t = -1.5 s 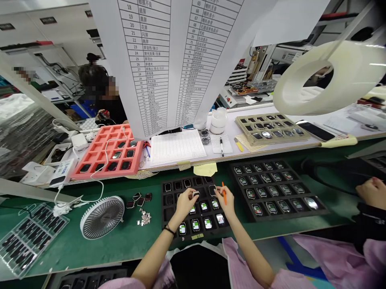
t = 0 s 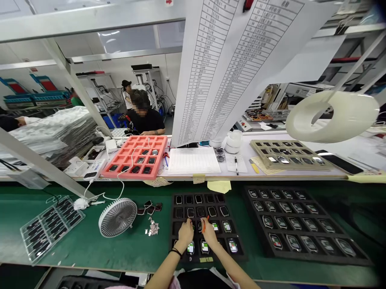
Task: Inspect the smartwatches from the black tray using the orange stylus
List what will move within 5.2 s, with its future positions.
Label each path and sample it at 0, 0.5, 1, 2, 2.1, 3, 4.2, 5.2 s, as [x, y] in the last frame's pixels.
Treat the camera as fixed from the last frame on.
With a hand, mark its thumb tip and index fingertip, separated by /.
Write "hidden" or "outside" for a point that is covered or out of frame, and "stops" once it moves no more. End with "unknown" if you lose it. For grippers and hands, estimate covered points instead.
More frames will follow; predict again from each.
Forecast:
orange stylus: [205, 221] [205, 225] [224, 204] [231, 207] [231, 207] [230, 206] [232, 208] [237, 209]
purple smartwatch: [191, 226] [191, 217] [202, 200] [202, 200] [202, 200] [197, 194] [199, 196] [203, 200]
silver smartwatch: [202, 226] [202, 223] [214, 202] [219, 202] [218, 202] [219, 198] [219, 201] [225, 204]
left hand: [191, 223]/[192, 223] [189, 208]/[192, 210] [204, 198]/[204, 192] [202, 197]/[204, 192] [201, 196]/[204, 191] [201, 198]/[196, 186] [202, 198]/[198, 188] [204, 197]/[203, 190]
right hand: [201, 218]/[199, 222] [203, 215]/[200, 218] [213, 201]/[213, 196] [219, 201]/[216, 196] [218, 201]/[216, 196] [216, 203]/[216, 191] [217, 203]/[216, 195] [223, 200]/[219, 197]

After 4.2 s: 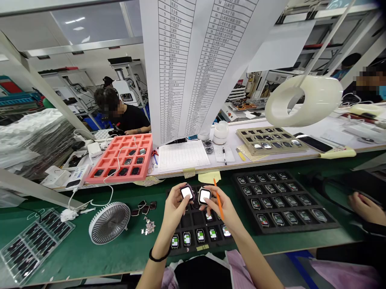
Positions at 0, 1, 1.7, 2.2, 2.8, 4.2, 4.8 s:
left hand: [190, 194]/[186, 184] [192, 193]/[191, 186] [192, 194]/[187, 181] [189, 191]/[189, 191] [191, 192]/[189, 188] [188, 190]/[189, 188] [196, 198]/[189, 182]
right hand: [204, 197]/[204, 189] [210, 194]/[207, 191] [206, 198]/[208, 188] [208, 192]/[209, 193] [210, 192]/[207, 190] [209, 193]/[206, 191] [212, 191]/[208, 189]

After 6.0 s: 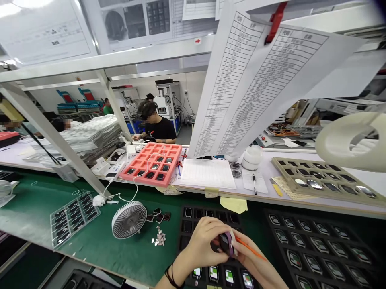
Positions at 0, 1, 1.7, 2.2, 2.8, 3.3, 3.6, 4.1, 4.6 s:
orange stylus: [249, 247] [249, 249] [280, 259] [283, 262] [283, 260] [276, 256] [274, 256] [252, 236] [245, 240]
purple smartwatch: [226, 244] [226, 244] [220, 230] [222, 232] [223, 231] [222, 229] [221, 228] [218, 223] [221, 223]
silver smartwatch: [233, 242] [233, 241] [226, 226] [228, 229] [229, 228] [227, 224] [227, 223] [224, 221] [230, 223]
left hand: [221, 250]/[234, 230] [222, 248]/[235, 232] [219, 234]/[225, 218] [219, 234]/[226, 218] [220, 234]/[228, 219] [218, 232]/[226, 217] [219, 232]/[226, 217] [217, 229]/[224, 213] [228, 233]/[225, 213]
right hand: [234, 238]/[225, 227] [230, 244]/[223, 226] [271, 240]/[247, 243] [276, 243]/[254, 252] [275, 241]/[253, 249] [269, 237]/[248, 250] [264, 235]/[246, 247] [244, 222]/[232, 214] [233, 225]/[225, 217]

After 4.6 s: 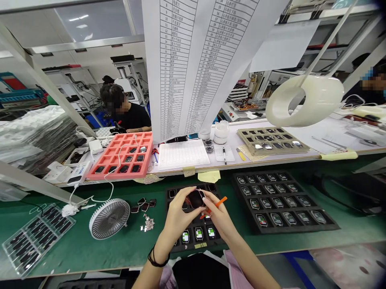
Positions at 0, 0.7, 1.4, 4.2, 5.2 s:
orange stylus: [215, 206] [209, 206] [190, 212] [227, 205] [224, 204]
purple smartwatch: [194, 199] [171, 214] [175, 219] hidden [173, 217]
silver smartwatch: [202, 197] [196, 200] [185, 219] hidden [185, 215]
purple smartwatch: [207, 215] [207, 215] [207, 215] hidden [209, 208]
silver smartwatch: [218, 214] [218, 214] [218, 214] [218, 209] [219, 206]
left hand: [201, 205]/[197, 189] [173, 217]/[173, 206] [179, 219]/[181, 214] [207, 205]/[214, 201] [205, 213]/[205, 206]
right hand: [204, 198]/[198, 192] [198, 197]/[194, 195] [188, 210]/[189, 208] [221, 209]/[218, 207] [219, 205]/[216, 207]

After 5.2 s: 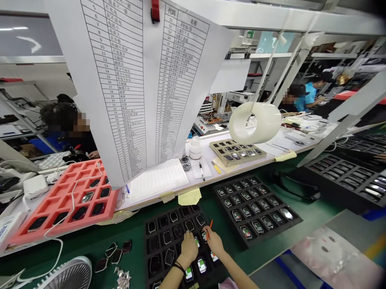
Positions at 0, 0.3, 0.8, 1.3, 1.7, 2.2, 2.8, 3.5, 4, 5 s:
orange stylus: [210, 227] [219, 228] [216, 228] [217, 223] [216, 227] [215, 231] [216, 239] [211, 229] stops
purple smartwatch: [195, 242] [196, 242] [193, 236] [186, 232] [183, 238] [184, 240] [179, 244] [177, 237] [178, 235] [181, 242]
silver smartwatch: [205, 236] [211, 231] [206, 222] [204, 224] [202, 231] [201, 234] [207, 234] [198, 231] [198, 233] [199, 237]
left hand: [192, 245]/[192, 235] [192, 240]/[196, 240] [190, 227]/[193, 230] [188, 230]/[188, 219] [186, 236]/[185, 223] [182, 236]/[184, 224] [188, 259]/[181, 224] [177, 236]/[178, 221] [184, 243]/[178, 219] [183, 238]/[184, 224]
right hand: [206, 230]/[203, 232] [213, 224]/[209, 226] [207, 224]/[205, 217] [207, 220]/[202, 215] [206, 230]/[201, 219] [203, 234]/[199, 223] [205, 251]/[202, 221] [200, 242]/[197, 221] [198, 243]/[197, 222] [197, 234]/[196, 226]

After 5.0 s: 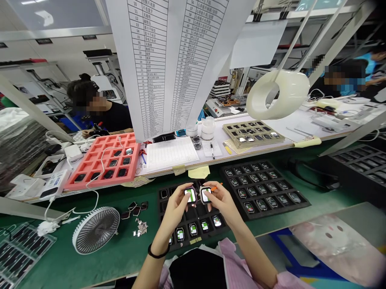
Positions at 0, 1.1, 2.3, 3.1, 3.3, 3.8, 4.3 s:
orange stylus: [216, 188] [216, 188] [217, 187] [217, 188] [218, 188] [216, 190] [211, 195]
purple smartwatch: [190, 196] [189, 192] [188, 191] [188, 192] [189, 192] [198, 198] [199, 205]
silver smartwatch: [206, 194] [204, 192] [204, 190] [204, 191] [205, 191] [204, 195] [206, 203]
left hand: [192, 192]/[193, 185] [195, 194]/[191, 182] [195, 195]/[190, 182] [192, 192]/[190, 181] [189, 190]/[190, 181] [199, 203]/[203, 188] [204, 208]/[206, 193]
right hand: [204, 191]/[203, 187] [205, 192]/[202, 184] [203, 198]/[202, 183] [207, 190]/[203, 183] [208, 188]/[204, 182] [205, 193]/[199, 186] [206, 204]/[199, 193]

